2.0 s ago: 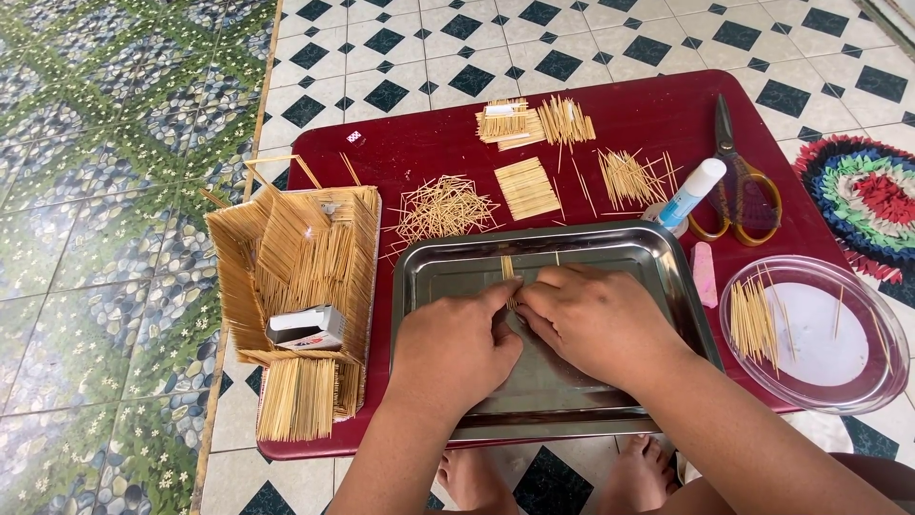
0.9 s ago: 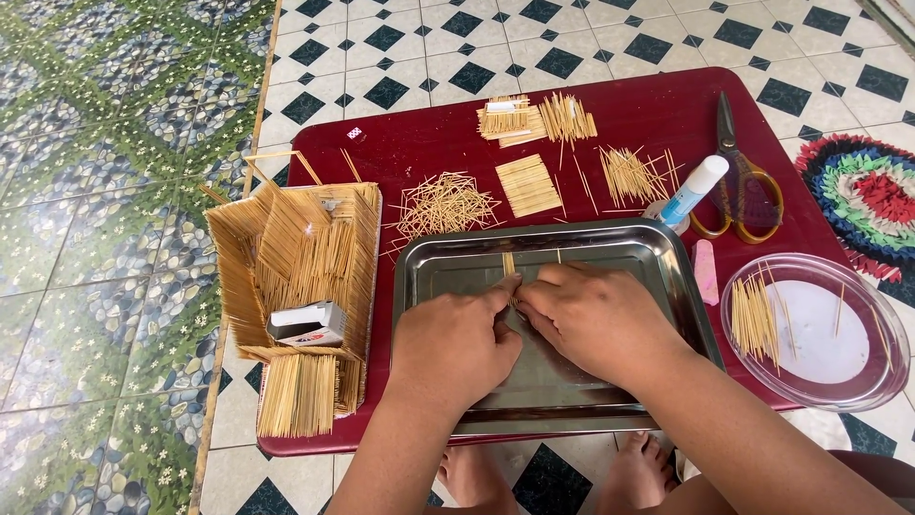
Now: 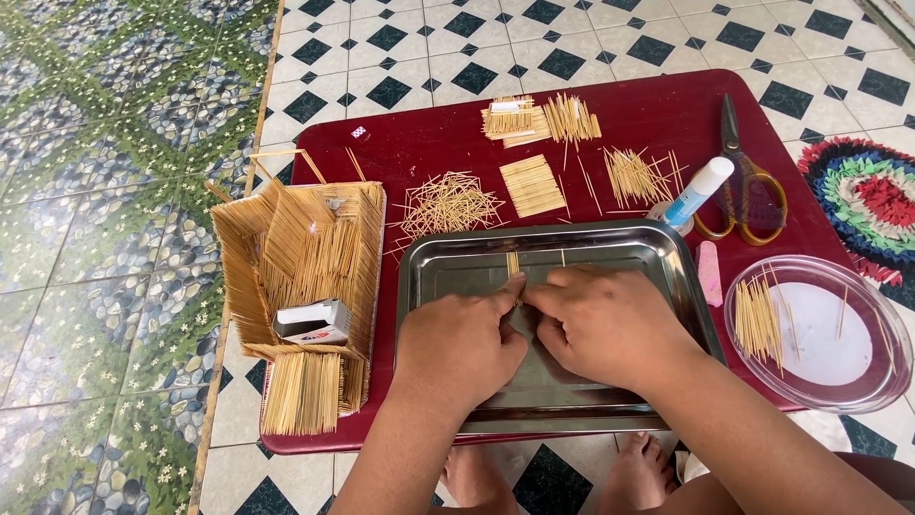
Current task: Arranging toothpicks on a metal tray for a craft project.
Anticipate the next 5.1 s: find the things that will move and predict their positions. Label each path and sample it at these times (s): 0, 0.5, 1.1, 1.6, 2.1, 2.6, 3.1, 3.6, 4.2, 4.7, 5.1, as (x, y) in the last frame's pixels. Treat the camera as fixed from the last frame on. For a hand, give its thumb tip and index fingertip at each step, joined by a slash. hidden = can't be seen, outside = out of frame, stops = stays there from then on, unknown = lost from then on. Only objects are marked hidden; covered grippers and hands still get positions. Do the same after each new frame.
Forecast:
left hand: (503, 335)/(511, 288) (500, 337)/(512, 291) (501, 334)/(514, 291) (502, 338)/(513, 292) (504, 339)/(509, 296) (490, 336)/(504, 302) (493, 334)/(507, 304) (492, 341)/(506, 309) (495, 343)/(502, 323) (501, 348)/(510, 321) (504, 348)/(509, 314)
right hand: (553, 314)/(552, 321) (544, 294)/(534, 263) (544, 299)/(528, 266) (541, 304)/(527, 267) (552, 294)/(524, 269) (541, 286)/(527, 273) (533, 283)/(524, 276) (530, 281)/(524, 277) (529, 281)/(523, 275) (529, 278)/(523, 274) (547, 274)/(523, 272)

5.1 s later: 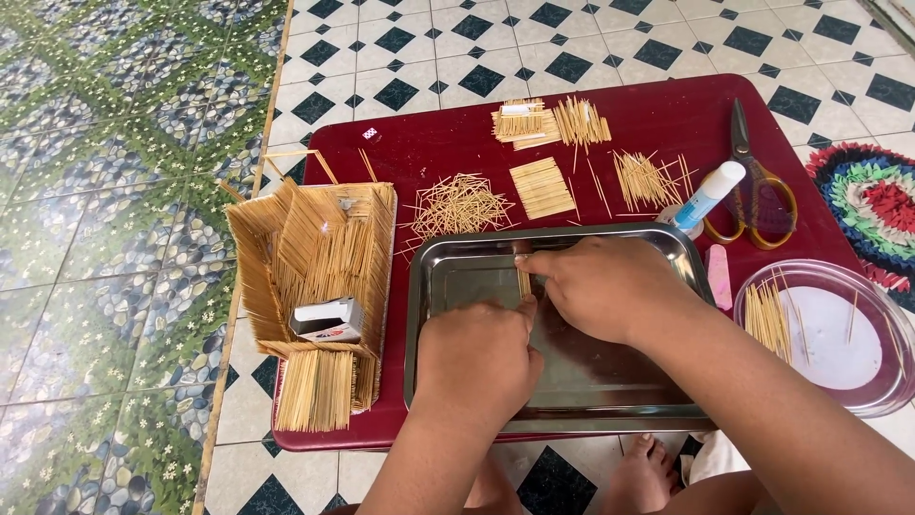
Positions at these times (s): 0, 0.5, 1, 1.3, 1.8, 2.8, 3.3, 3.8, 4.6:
left hand: (513, 348)/(518, 314) (508, 343)/(514, 312) (509, 340)/(520, 310) (509, 340)/(520, 310) (511, 339)/(521, 313) (527, 313)/(532, 303) (586, 440)/(572, 448) (582, 447)/(578, 454) (426, 378)/(418, 370)
right hand: (557, 275)/(532, 272) (560, 273)/(530, 266) (558, 269)/(526, 274) (558, 268)/(527, 274) (559, 268)/(529, 272) (783, 415)/(750, 435) unknown

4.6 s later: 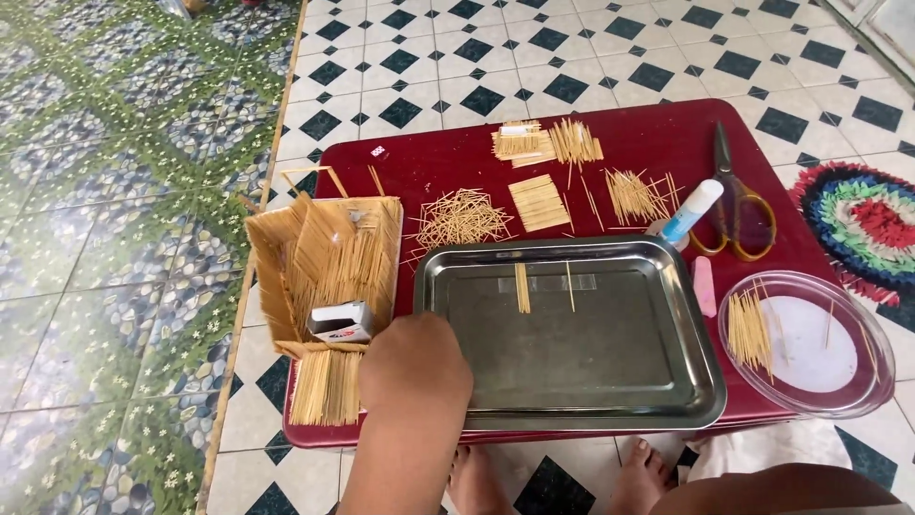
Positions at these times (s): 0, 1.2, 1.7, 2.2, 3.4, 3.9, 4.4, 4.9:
wooden toothpick: hidden hidden (496, 318) (532, 292) (524, 292) (508, 284) (536, 288) (530, 287)
left hand: (434, 370)/(426, 363) (446, 362)/(441, 360) (497, 342)/(487, 345) (526, 297)/(535, 298) (522, 290)/(525, 296) (505, 288)/(515, 293) (526, 298)/(531, 302) (535, 298)/(536, 299)
right hand: (648, 443)/(654, 455) (469, 452)/(452, 435) (462, 444)/(440, 439) (498, 459)/(484, 443) (655, 438)/(661, 450) (664, 371)/(646, 363) (570, 310)/(559, 252) (595, 315)/(567, 276)

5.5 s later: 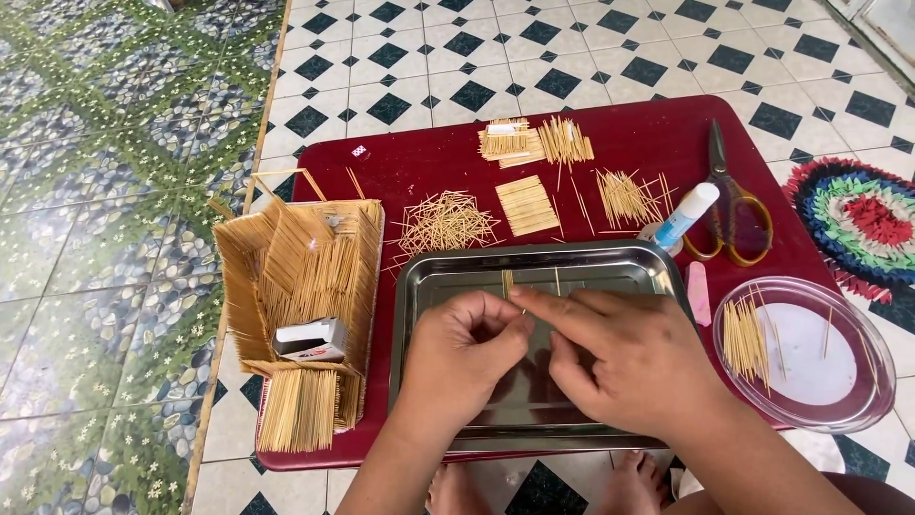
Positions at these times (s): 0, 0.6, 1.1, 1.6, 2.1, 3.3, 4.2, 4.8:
wooden toothpick: (522, 312) (516, 313) (519, 321) (532, 325) (537, 327) (526, 308) (525, 307) (558, 282)
left hand: (523, 330)/(524, 334) (518, 324)/(521, 325) (518, 333)/(525, 332) (533, 331)/(539, 335) (537, 333)/(541, 336) (521, 325)/(524, 323) (527, 331)/(529, 329) (520, 314)/(515, 287)
right hand: (567, 342)/(525, 293) (550, 369)/(541, 267) (526, 383)/(518, 270) (533, 375)/(527, 282) (540, 377)/(535, 288) (561, 342)/(540, 296) (558, 338)/(540, 292) (569, 299)/(570, 293)

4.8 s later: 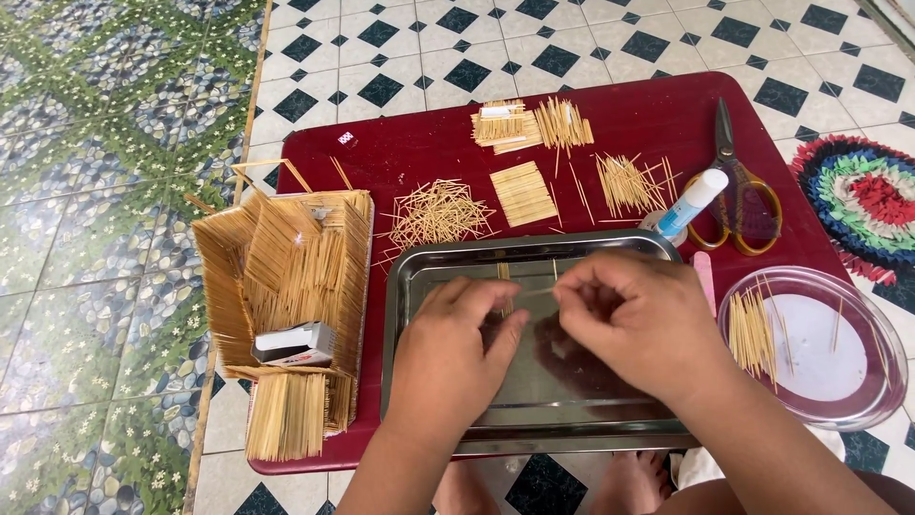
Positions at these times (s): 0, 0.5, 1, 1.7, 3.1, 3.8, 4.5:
wooden toothpick: (555, 286) (524, 282) (517, 286) stops
left hand: (514, 319)/(508, 290) (501, 314)/(507, 278) (500, 323)/(511, 282) (496, 321)/(510, 286) (495, 326)/(504, 289) (491, 326)/(505, 293) (496, 338)/(504, 311)
right hand: (566, 304)/(567, 298) (551, 292)/(555, 297) (544, 310)/(547, 307) (534, 305)/(564, 333) (530, 307)/(555, 327) (555, 294)/(538, 282) (551, 305)/(530, 273)

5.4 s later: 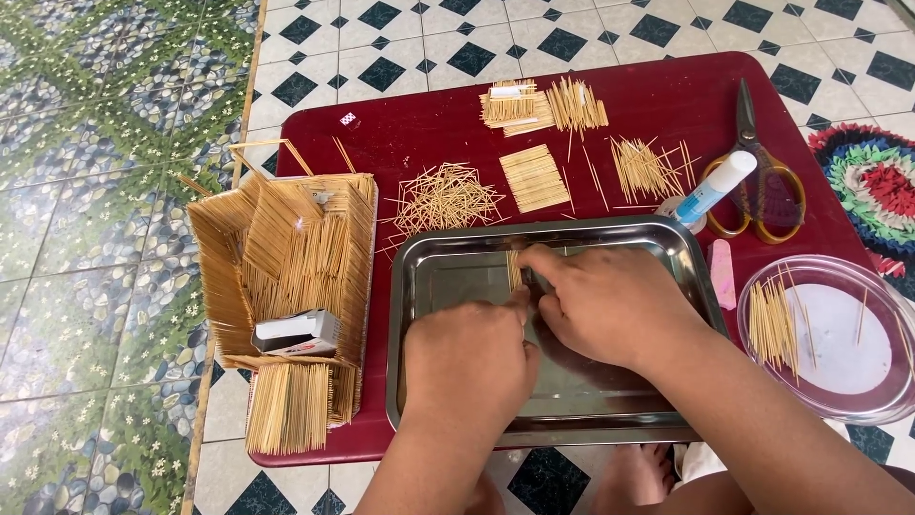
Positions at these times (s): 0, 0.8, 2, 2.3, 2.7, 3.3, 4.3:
left hand: (508, 342)/(505, 314) (505, 336)/(494, 345) (504, 345)/(499, 340) (503, 346)/(498, 348) (498, 347)/(501, 343) (502, 346)/(498, 343) (420, 360)/(404, 372)
right hand: (553, 297)/(539, 265) (539, 311)/(545, 292) (545, 302)/(540, 278) (545, 306)/(543, 288) (543, 304)/(533, 266) (545, 303)/(527, 254) (597, 285)/(561, 238)

